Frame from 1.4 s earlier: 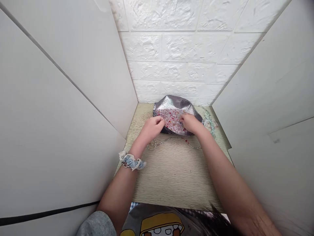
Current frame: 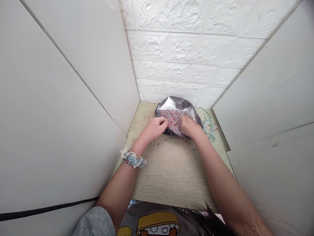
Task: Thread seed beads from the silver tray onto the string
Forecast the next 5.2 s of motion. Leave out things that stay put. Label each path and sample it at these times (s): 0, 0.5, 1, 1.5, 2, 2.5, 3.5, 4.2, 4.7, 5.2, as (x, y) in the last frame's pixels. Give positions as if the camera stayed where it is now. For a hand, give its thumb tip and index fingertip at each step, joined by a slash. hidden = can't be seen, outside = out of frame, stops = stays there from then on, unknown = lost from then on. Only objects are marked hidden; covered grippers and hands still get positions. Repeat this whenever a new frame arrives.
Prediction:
left hand: (167, 123)/(164, 130) (170, 122)/(169, 129) (174, 123)/(176, 127) (176, 123)/(177, 127) (175, 122)/(167, 131) (173, 123)/(168, 133) (176, 121)/(172, 130) (176, 122)/(169, 130) stops
right hand: (183, 122)/(181, 122) (182, 119)/(180, 121) (178, 120)/(178, 122) (177, 121)/(177, 122) (175, 124)/(173, 125) (175, 125)/(172, 126) (177, 123)/(176, 124) stops

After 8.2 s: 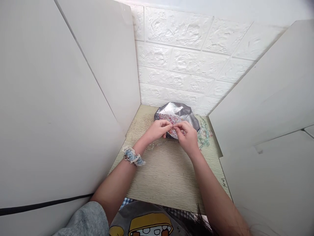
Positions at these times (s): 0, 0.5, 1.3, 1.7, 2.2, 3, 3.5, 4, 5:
left hand: (174, 126)/(173, 130) (173, 127)/(171, 131) (175, 129)/(174, 133) (172, 125)/(174, 129) (168, 119)/(169, 123) (164, 122)/(164, 126) (165, 124)/(165, 128) (162, 121)/(162, 126) (173, 126)/(174, 129)
right hand: (176, 127)/(173, 129) (175, 129)/(172, 129) (177, 129)/(174, 130) (180, 126)/(176, 127) (176, 135)/(174, 133) (176, 135)/(172, 134) (173, 133)/(174, 136) (174, 134)/(174, 138) (175, 125)/(174, 125)

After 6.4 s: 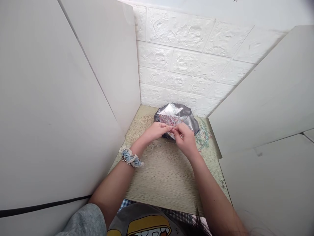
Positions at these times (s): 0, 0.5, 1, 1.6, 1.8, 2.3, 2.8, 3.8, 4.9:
left hand: (174, 127)/(171, 135) (173, 131)/(170, 136) (157, 131)/(156, 131) (157, 114)/(158, 121) (163, 115)/(167, 116) (172, 126)/(171, 131) (172, 125)/(170, 131) (172, 126)/(167, 133) (172, 128)/(172, 134)
right hand: (174, 130)/(173, 135) (193, 121)/(193, 124) (220, 124)/(218, 125) (191, 122)/(190, 126) (177, 132)/(176, 135) (179, 131)/(177, 132) (181, 134)/(177, 133) (178, 132)/(178, 133) (176, 127)/(176, 128)

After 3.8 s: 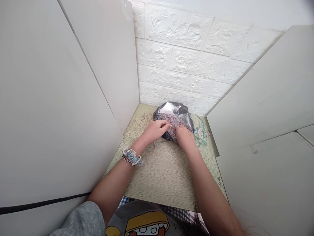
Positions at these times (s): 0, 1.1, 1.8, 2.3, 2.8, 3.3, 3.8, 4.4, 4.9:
right hand: (177, 130)/(176, 131) (174, 125)/(174, 126) (174, 126)/(173, 126) (174, 125)/(173, 127) (174, 125)/(174, 125) (173, 125)/(174, 125) (173, 125)/(174, 126) stops

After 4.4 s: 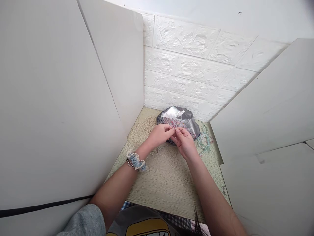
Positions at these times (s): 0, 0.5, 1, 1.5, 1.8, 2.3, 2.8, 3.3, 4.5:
left hand: (175, 131)/(172, 137) (175, 130)/(171, 138) (176, 130)/(171, 138) (177, 129)/(173, 137) (177, 128)/(174, 135) (174, 133)/(174, 136) (166, 130)/(164, 135) (163, 128)/(168, 133) (164, 118)/(165, 123)
right hand: (176, 130)/(177, 131) (176, 130)/(176, 131) (178, 130)/(176, 131) (179, 131)/(176, 131) (179, 131)/(176, 130) (190, 127)/(189, 129) (214, 126)/(212, 125) (214, 124)/(212, 125) (188, 127)/(186, 128)

